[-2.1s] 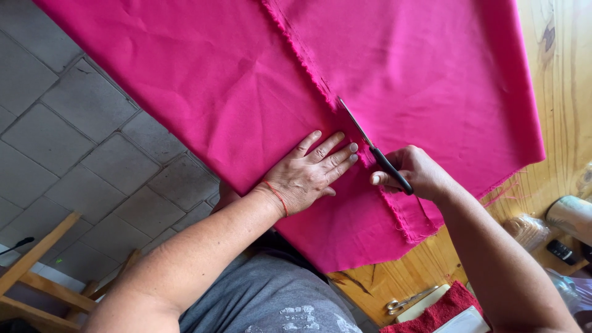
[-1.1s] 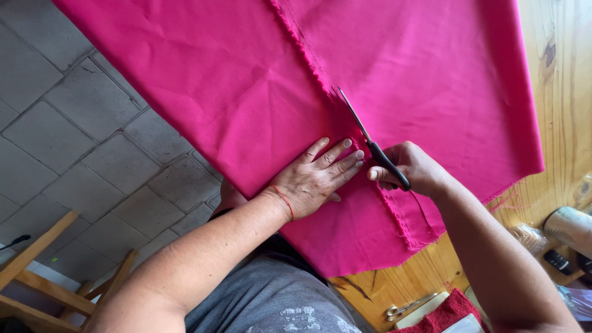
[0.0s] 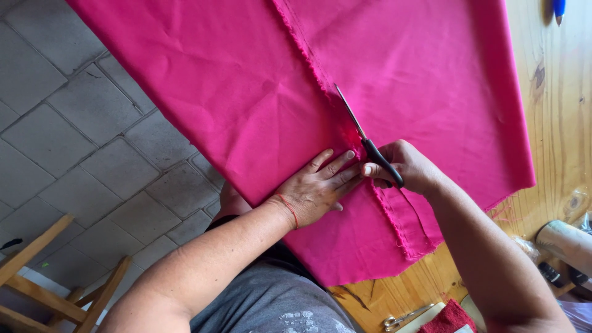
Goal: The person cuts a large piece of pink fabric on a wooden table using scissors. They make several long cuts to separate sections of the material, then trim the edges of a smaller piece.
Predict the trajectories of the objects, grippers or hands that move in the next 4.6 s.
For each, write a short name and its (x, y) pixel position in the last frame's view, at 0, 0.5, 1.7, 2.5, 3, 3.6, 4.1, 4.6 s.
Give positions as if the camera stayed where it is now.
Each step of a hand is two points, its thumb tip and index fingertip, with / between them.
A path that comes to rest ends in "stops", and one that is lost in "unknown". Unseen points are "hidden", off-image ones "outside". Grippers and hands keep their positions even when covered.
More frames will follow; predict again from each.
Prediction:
black-handled scissors: (367, 142) (363, 134) (352, 115) (344, 98) (340, 90) (335, 79) (332, 69) (328, 62)
right hand: (360, 174)/(375, 180) (353, 167)/(370, 174) (344, 148)/(362, 155) (334, 135)/(352, 144) (332, 126)/(348, 135) (328, 115)/(345, 125) (322, 106)/(340, 119) (318, 100)/(335, 111)

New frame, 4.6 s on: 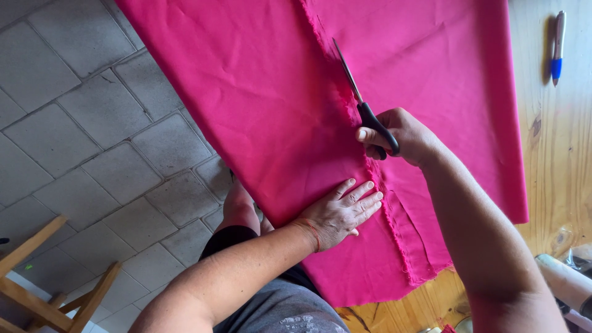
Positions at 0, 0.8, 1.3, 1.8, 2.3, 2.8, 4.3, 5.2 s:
black-handled scissors: (363, 105) (359, 96) (359, 96) (355, 91) (354, 87) (354, 87) (391, 237) (344, 174)
left hand: (355, 231)/(379, 203) (355, 232)/(378, 204) (355, 231)/(379, 204) (355, 231)/(379, 204) (355, 231)/(378, 204) (355, 231)/(379, 203) (335, 195)/(360, 155) (258, 73)/(310, 9)
right hand: (351, 137)/(363, 147) (346, 128)/(362, 140) (347, 126)/(363, 142) (346, 122)/(360, 133) (343, 117)/(359, 130) (342, 117)/(357, 130) (357, 243)/(366, 231) (317, 193)/(340, 204)

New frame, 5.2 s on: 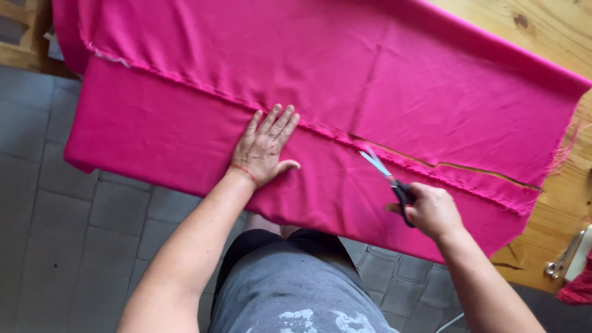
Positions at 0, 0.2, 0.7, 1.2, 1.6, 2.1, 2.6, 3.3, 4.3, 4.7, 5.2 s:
black-handled scissors: (393, 182) (396, 178) (383, 177) (347, 167) (322, 167) (309, 162) (310, 165) (309, 157) (312, 148) stops
right hand: (386, 208)/(408, 202) (389, 203)/(411, 203) (382, 202)/(395, 204) (334, 187)/(354, 195) (304, 184)/(311, 195) (287, 172)/(292, 190) (289, 175)/(293, 193) (287, 166)/(291, 186) (290, 154)/(293, 175) (291, 151)/(292, 172) (293, 149)/(294, 171)

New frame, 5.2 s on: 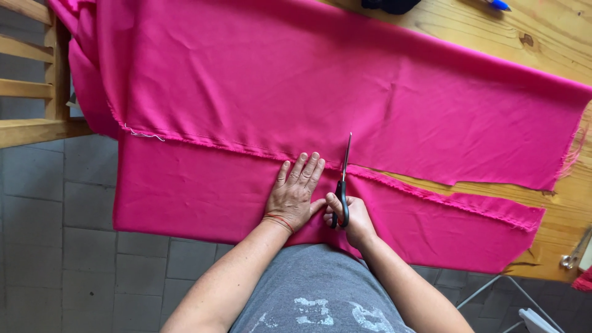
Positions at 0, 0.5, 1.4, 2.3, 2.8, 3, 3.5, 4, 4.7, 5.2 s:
black-handled scissors: (342, 182) (343, 182) (343, 181) (346, 169) (348, 163) (348, 161) (351, 154) (353, 148) (353, 141) (355, 133)
right hand: (324, 192)/(326, 209) (325, 192)/(326, 210) (325, 191)/(327, 210) (330, 178)/(330, 197) (332, 170)/(331, 190) (332, 170)/(332, 190) (334, 163)/(334, 183) (337, 155)/(336, 177) (336, 148)/(336, 171) (338, 141)/(337, 163)

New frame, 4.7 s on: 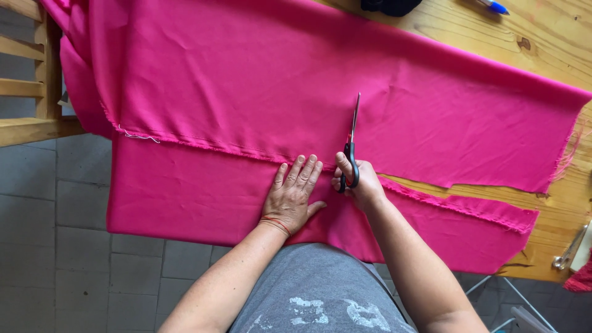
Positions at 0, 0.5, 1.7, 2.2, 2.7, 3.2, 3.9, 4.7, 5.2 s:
black-handled scissors: (351, 144) (353, 136) (356, 122) (357, 116) (359, 109) (361, 103) (361, 96) (365, 87) (366, 83)
right hand: (334, 152)/(334, 174) (336, 144)/(334, 166) (340, 131)/(341, 154) (342, 123)/(341, 147) (343, 115)/(341, 140) (345, 107)/(343, 133) (347, 102)/(346, 128) (350, 91)/(348, 119) (351, 86)/(348, 114)

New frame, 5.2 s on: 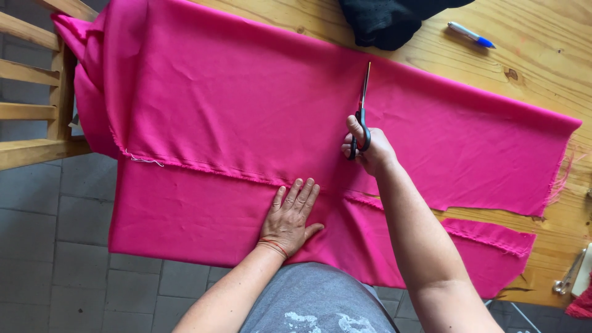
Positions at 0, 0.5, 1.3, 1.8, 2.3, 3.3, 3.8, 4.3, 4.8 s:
black-handled scissors: (361, 111) (362, 108) (366, 96) stops
right hand: (347, 114)/(344, 139) (348, 111)/(348, 136) (351, 101)/(348, 125) (354, 95)/(351, 123) (358, 93)/(352, 122) (355, 94)/(350, 120) (356, 93)/(354, 121) (358, 89)/(353, 116) (354, 96)/(352, 122)

